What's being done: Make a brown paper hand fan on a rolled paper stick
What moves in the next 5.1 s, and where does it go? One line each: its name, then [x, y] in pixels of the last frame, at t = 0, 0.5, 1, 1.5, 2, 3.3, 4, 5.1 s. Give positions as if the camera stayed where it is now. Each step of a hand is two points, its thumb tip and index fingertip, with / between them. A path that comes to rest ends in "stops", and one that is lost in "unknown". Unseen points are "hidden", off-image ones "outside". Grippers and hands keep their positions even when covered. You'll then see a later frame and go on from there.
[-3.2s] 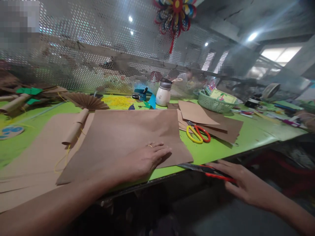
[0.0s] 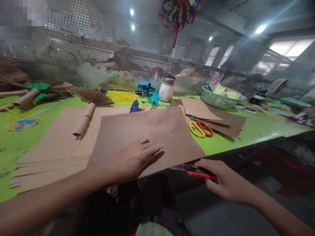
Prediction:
red and black utility knife: [195, 170] [186, 172] [174, 178] [173, 179] [171, 180] [167, 182] [160, 190] [142, 195]
large brown paper sheet: [145, 136] [146, 136] [146, 136] [146, 140] [146, 143] [145, 143] [144, 145] [145, 146]
right hand: [211, 180]/[193, 170] [202, 182]/[186, 172] [191, 187]/[177, 178] [191, 186]/[176, 177] [188, 188]/[173, 177] [186, 191]/[170, 180] [182, 197]/[165, 190] [166, 203]/[150, 194]

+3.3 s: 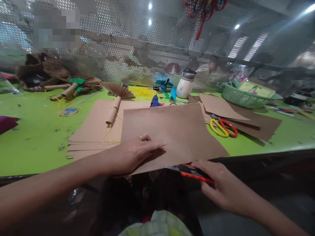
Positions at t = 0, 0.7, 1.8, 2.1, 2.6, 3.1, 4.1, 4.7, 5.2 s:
red and black utility knife: [190, 172] [185, 177] [169, 178] [164, 180] [165, 183] [158, 182] [167, 196] [213, 116] [214, 116]
large brown paper sheet: [168, 134] [166, 136] [164, 137] [164, 137] [165, 138] [164, 137] [162, 139] [163, 131] [161, 129]
left hand: [155, 155]/[167, 148] [155, 157]/[168, 149] [137, 157]/[144, 158] [137, 157]/[145, 157] [137, 157]/[144, 158] [137, 157]/[147, 157] [136, 158]/[147, 156] [141, 168]/[155, 150] [138, 168]/[152, 146]
right hand: [207, 184]/[190, 172] [203, 189]/[186, 180] [187, 191]/[171, 180] [183, 193]/[167, 186] [183, 195]/[167, 188] [175, 194]/[162, 186] [196, 206]/[176, 196] [221, 124]/[219, 118] [185, 152]/[184, 137]

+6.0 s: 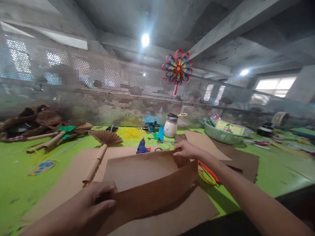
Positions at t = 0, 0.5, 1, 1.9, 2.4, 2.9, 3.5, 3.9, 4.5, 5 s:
large brown paper sheet: [145, 168] [177, 155] [199, 146] [192, 147] stops
brown paper strip: [153, 195] [142, 185] [144, 185] [136, 162] [140, 162] [134, 165] [135, 166] [135, 168] [127, 158] [128, 159]
left hand: [114, 203]/[109, 208] [130, 174]/[122, 182] [128, 177]/[121, 185] [101, 142]/[121, 138] [135, 153]/[141, 151] [127, 153]/[130, 149] [125, 153]/[129, 148] [127, 154]/[131, 150] [130, 156]/[138, 154] [128, 154]/[139, 153]

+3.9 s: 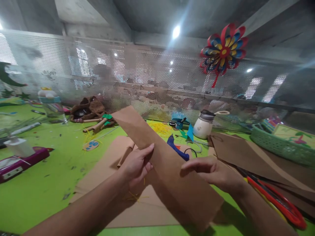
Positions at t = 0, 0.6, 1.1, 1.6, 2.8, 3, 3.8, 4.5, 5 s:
brown paper strip: [166, 164] [158, 151] [159, 152] [162, 161] [161, 154] [168, 163] [161, 154] [186, 159] [184, 161]
left hand: [158, 147]/[162, 143] [162, 150]/[170, 149] [160, 148]/[171, 148] [166, 158]/[172, 155] [167, 158]/[168, 150] [172, 166]/[175, 156] [165, 153]/[168, 149] [183, 179]/[189, 181] [172, 163]/[184, 162]
right hand: [192, 178]/[183, 173] [184, 172]/[182, 179] [178, 166]/[177, 174] [178, 167]/[182, 177] [174, 169]/[177, 179] [188, 154]/[183, 163] [181, 165]/[183, 179] [199, 152]/[198, 159] [194, 154]/[197, 165]

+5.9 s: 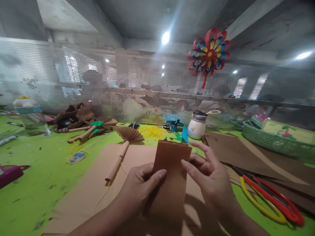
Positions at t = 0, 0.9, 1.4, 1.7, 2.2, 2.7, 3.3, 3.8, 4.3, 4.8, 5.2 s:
brown paper strip: [170, 178] [177, 193] [185, 186] [186, 181] [180, 202] [181, 209] [184, 209] [184, 207] [182, 208] [182, 209] [181, 206]
left hand: [170, 174]/[171, 178] [181, 193]/[189, 189] [184, 207]/[184, 226] [187, 206]/[177, 223] [171, 228]/outside [188, 227]/[188, 231] [186, 228]/[189, 229] outside/[191, 229] outside/[191, 226] outside/[190, 220] outside/[190, 224]
right hand: [184, 161]/[188, 146] [188, 156]/[184, 152] [192, 150]/[189, 152] [193, 147]/[191, 148] [187, 159]/[184, 162] [184, 172]/[182, 176] [191, 181]/[189, 173] outside outside outside [278, 224]/[265, 214]

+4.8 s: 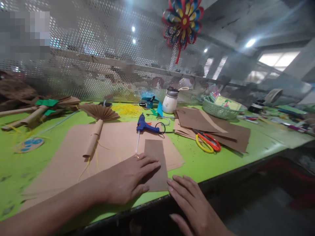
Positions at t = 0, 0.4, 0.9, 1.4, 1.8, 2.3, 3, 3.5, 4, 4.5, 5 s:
red and black utility knife: [204, 138] [204, 138] [204, 134] [202, 181] [198, 184] [199, 184] [188, 180] [190, 185] [187, 185] [187, 188] [185, 188]
left hand: [148, 187]/[161, 167] [146, 187]/[161, 168] [152, 179]/[159, 162] [154, 192]/[160, 160] [152, 174]/[160, 162] [152, 178]/[160, 162] [152, 171]/[160, 168] [152, 175]/[159, 166] stops
right hand: [178, 211]/[169, 193] [208, 154]/[203, 152] [201, 137]/[203, 138] [218, 190]/[211, 185] [214, 195]/[205, 186] [216, 197]/[208, 188] [194, 184]/[186, 180] [203, 193]/[191, 184] [197, 189]/[187, 183] [199, 195]/[189, 188] [197, 194]/[186, 188]

